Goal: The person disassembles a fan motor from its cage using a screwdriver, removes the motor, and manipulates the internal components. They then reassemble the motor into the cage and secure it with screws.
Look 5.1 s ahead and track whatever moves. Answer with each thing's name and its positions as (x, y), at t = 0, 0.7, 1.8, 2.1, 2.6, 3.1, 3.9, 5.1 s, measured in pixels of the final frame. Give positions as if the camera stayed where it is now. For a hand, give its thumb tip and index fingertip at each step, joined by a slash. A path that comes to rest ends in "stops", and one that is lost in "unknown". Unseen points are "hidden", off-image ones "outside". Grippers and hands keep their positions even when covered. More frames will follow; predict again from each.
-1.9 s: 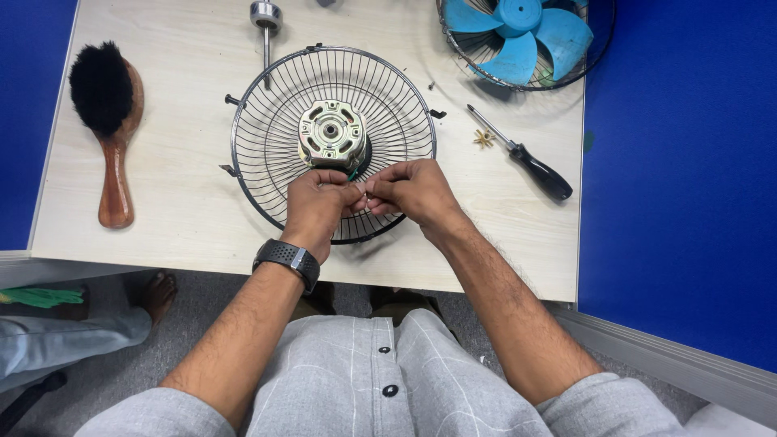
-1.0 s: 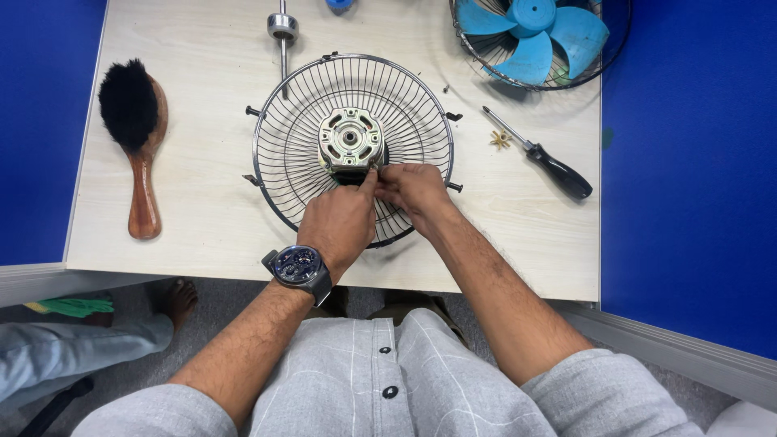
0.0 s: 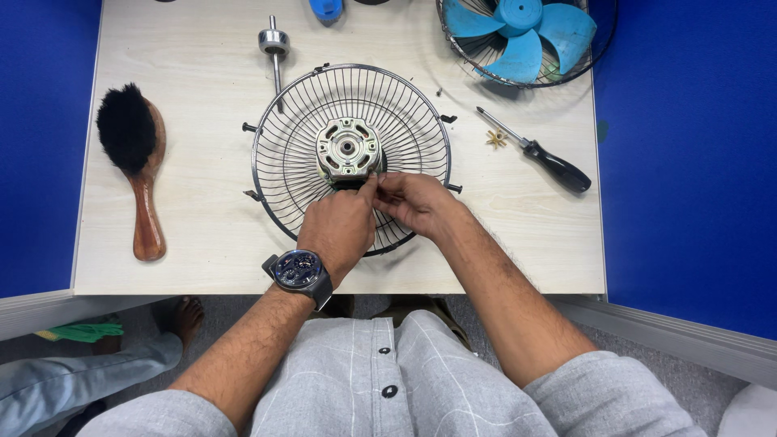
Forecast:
left hand: (367, 207)/(372, 172) (366, 207)/(372, 174) (370, 210)/(375, 173) (369, 210)/(375, 173) (364, 212)/(374, 184) (361, 215)/(373, 187) (380, 212)/(391, 185) (376, 216)/(381, 187)
right hand: (385, 178)/(377, 178) (384, 188)/(369, 179) (383, 183)/(371, 179) (379, 188)/(368, 178) (381, 186)/(372, 182) (375, 189)/(369, 188) (394, 196)/(385, 185) (392, 180)/(381, 186)

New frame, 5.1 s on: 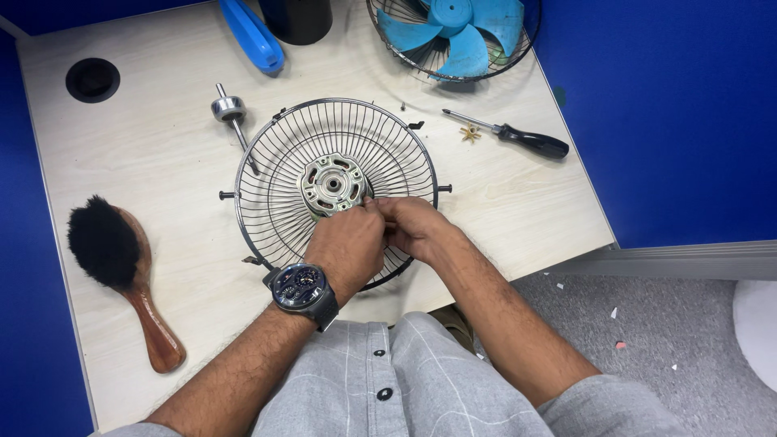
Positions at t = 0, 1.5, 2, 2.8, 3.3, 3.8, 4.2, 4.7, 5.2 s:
metal fan motor: (335, 187) (335, 187) (335, 187) (335, 187) (335, 187) (335, 187) (335, 187) (320, 196) (313, 196)
small metal nut: hidden (355, 221) hidden hidden (442, 179) stops
left hand: (367, 238)/(364, 210) (313, 211)/(324, 211) (319, 220)/(331, 225) (306, 225)/(307, 218) (299, 231)/(305, 227) (301, 232)/(312, 229) (304, 235)/(311, 227) (305, 241)/(301, 232) (302, 241)/(299, 234)
right hand: (372, 200)/(364, 209) (359, 211)/(357, 205) (326, 197)/(320, 190) (456, 187)/(456, 185) (489, 139)/(488, 132) (510, 166)/(515, 138) (397, 164)/(400, 140) (343, 234)/(279, 166) (326, 224)/(287, 177)

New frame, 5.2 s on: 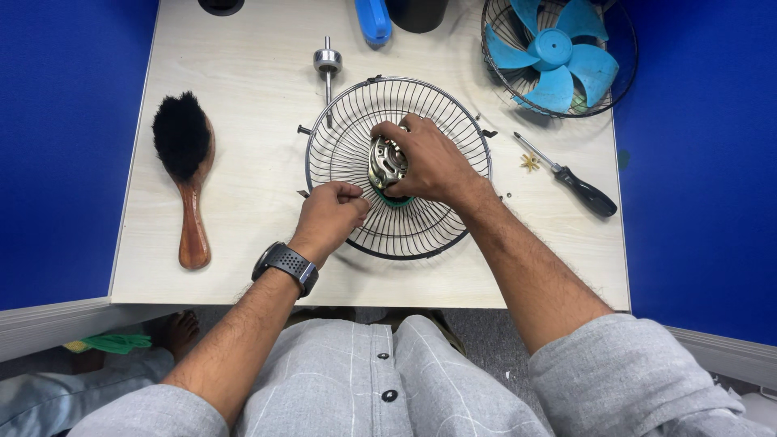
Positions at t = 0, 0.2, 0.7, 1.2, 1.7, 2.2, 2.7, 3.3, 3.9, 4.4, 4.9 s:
metal fan motor: (395, 163) (395, 156) (408, 143) (419, 142) (423, 150) (434, 122) (430, 128) (414, 138) (409, 122) (397, 124) (396, 121)
left hand: (365, 201)/(361, 194) (368, 201)/(364, 192) (367, 157)/(371, 155) (369, 154)/(387, 126) (391, 145)/(394, 135) (393, 143)/(383, 94) (393, 155)/(396, 91) (367, 127)/(389, 136) (359, 112)/(382, 105) (339, 118)/(332, 137) (339, 112)/(373, 124)
right hand: (392, 194)/(375, 136) (389, 188)/(382, 121) (394, 164)/(420, 100) (408, 158)/(443, 88) (413, 160)/(436, 105) (412, 160)/(441, 69) (407, 170)/(434, 66) (420, 93)/(425, 104) (425, 203)/(450, 81) (430, 186)/(471, 55) (412, 220)/(417, 95)

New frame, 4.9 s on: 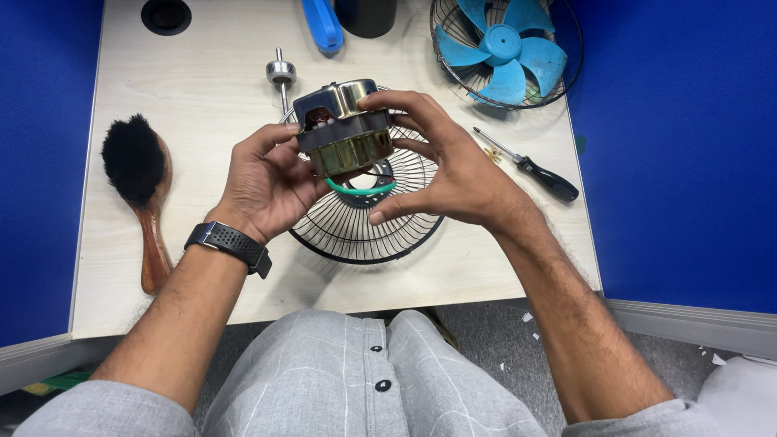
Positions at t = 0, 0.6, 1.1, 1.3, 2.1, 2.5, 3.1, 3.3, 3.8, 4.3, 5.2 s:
metal fan motor: (345, 130) (359, 154) (362, 172) (360, 172) (360, 166) (362, 173) (372, 168) (371, 167) (377, 154) (387, 140) (375, 127)
left hand: (293, 126)/(331, 134) (315, 144)/(346, 177) (318, 156)/(354, 196) (317, 155)/(351, 192) (318, 149)/(346, 176) (323, 155)/(352, 181) (337, 149)/(361, 176) (334, 145)/(335, 155) (348, 118)/(350, 122) (377, 173)/(371, 101) (390, 166)/(376, 91)
right hand: (375, 227)/(367, 102) (388, 201)/(385, 117) (395, 207)/(384, 134) (390, 195)/(383, 133) (379, 197)/(383, 132) (379, 188)/(383, 142) (391, 185)/(400, 140) (391, 183)/(402, 140) (402, 167)/(411, 129) (423, 151)/(424, 121) (407, 162)/(402, 125)

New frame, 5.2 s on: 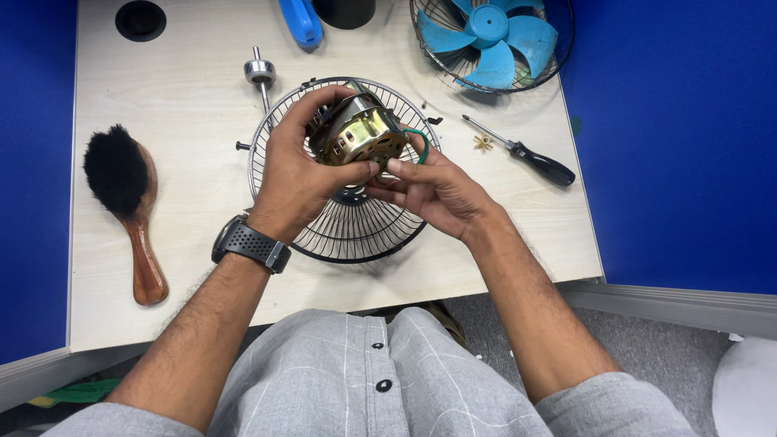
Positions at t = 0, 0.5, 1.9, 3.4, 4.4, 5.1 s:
metal fan motor: (357, 134) (344, 137) (361, 149) (364, 175) stops
small metal nut: hidden (461, 175) (372, 135) hidden hidden hidden
left hand: (375, 174)/(354, 97) (364, 176)/(341, 105) (373, 191)/(359, 120) (373, 207)/(369, 140) (369, 210)/(377, 146) (363, 210)/(371, 146)
right hand: (393, 168)/(387, 127) (459, 160)/(463, 156) (374, 136)/(378, 129) (385, 163)/(390, 158) (395, 158)/(392, 155) (389, 157)/(387, 151)

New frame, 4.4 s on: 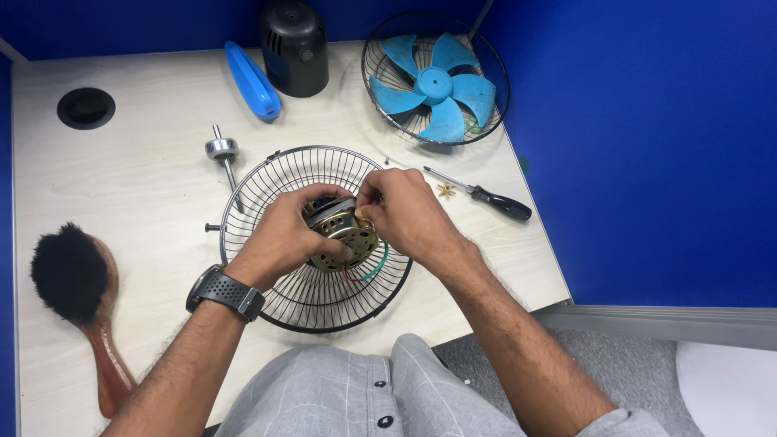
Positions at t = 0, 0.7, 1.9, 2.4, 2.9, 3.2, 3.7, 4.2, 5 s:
metal fan motor: (341, 232) (336, 233) (339, 243) (343, 246) (340, 241) (341, 240) (340, 239) (337, 235) (332, 209)
left hand: (348, 263)/(348, 203) (341, 264)/(342, 203) (341, 271)/(344, 212) (346, 273)/(351, 214) (345, 269)/(350, 211) (346, 268)/(350, 211) (344, 267)/(349, 210) (344, 263)/(344, 203) (348, 242)/(333, 183)
right hand: (366, 212)/(363, 210) (360, 212)/(358, 208) (357, 225)/(360, 221) (366, 227)/(369, 223) (370, 219)/(367, 221) (367, 219)/(365, 219) (363, 220)/(364, 220) (360, 218)/(359, 215) (356, 196)/(357, 196)

